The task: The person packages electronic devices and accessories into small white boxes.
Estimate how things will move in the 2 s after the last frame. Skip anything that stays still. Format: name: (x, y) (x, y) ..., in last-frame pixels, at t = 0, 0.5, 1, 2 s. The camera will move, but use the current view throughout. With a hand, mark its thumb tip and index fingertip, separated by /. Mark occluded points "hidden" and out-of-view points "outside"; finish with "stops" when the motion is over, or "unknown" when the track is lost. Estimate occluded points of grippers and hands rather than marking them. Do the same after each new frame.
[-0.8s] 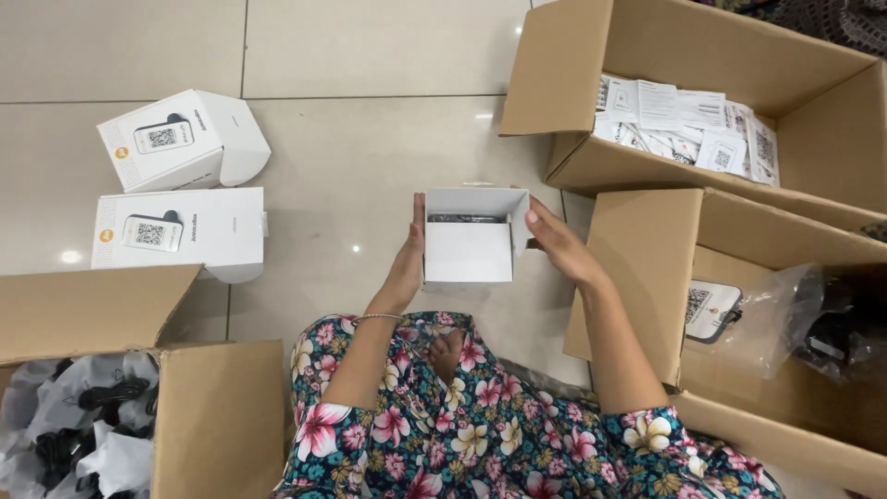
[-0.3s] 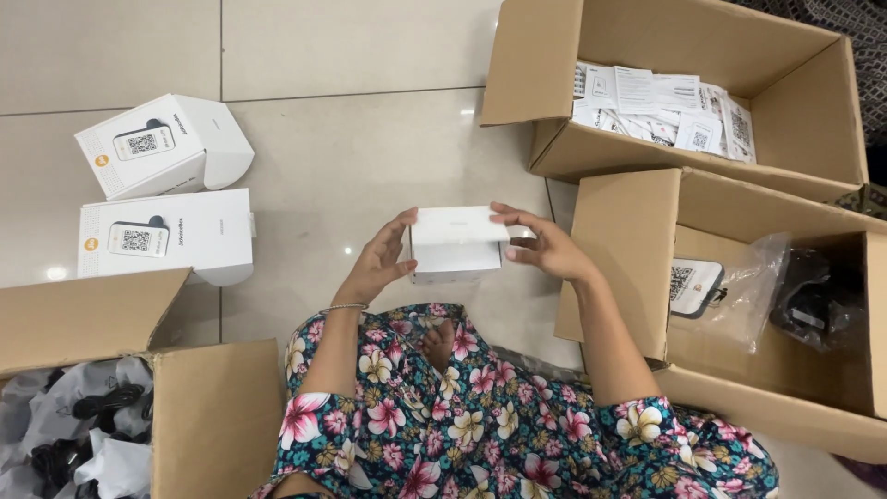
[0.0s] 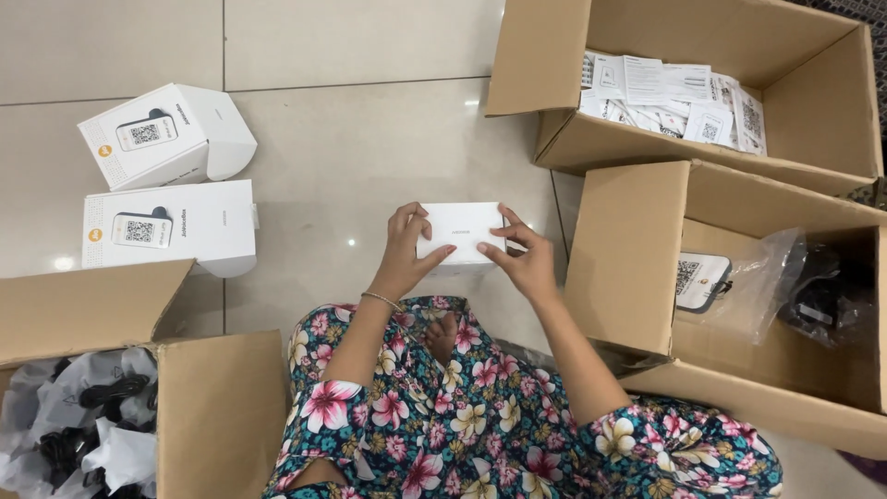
small white box: (460, 236) (458, 236) (465, 241) (496, 256)
left hand: (450, 250)/(426, 238) (454, 271)/(426, 236) (474, 292)/(431, 225) (480, 285)/(506, 226)
right hand: (485, 249)/(487, 236) (464, 267)/(490, 235) (505, 250)/(492, 217) (498, 296)/(524, 225)

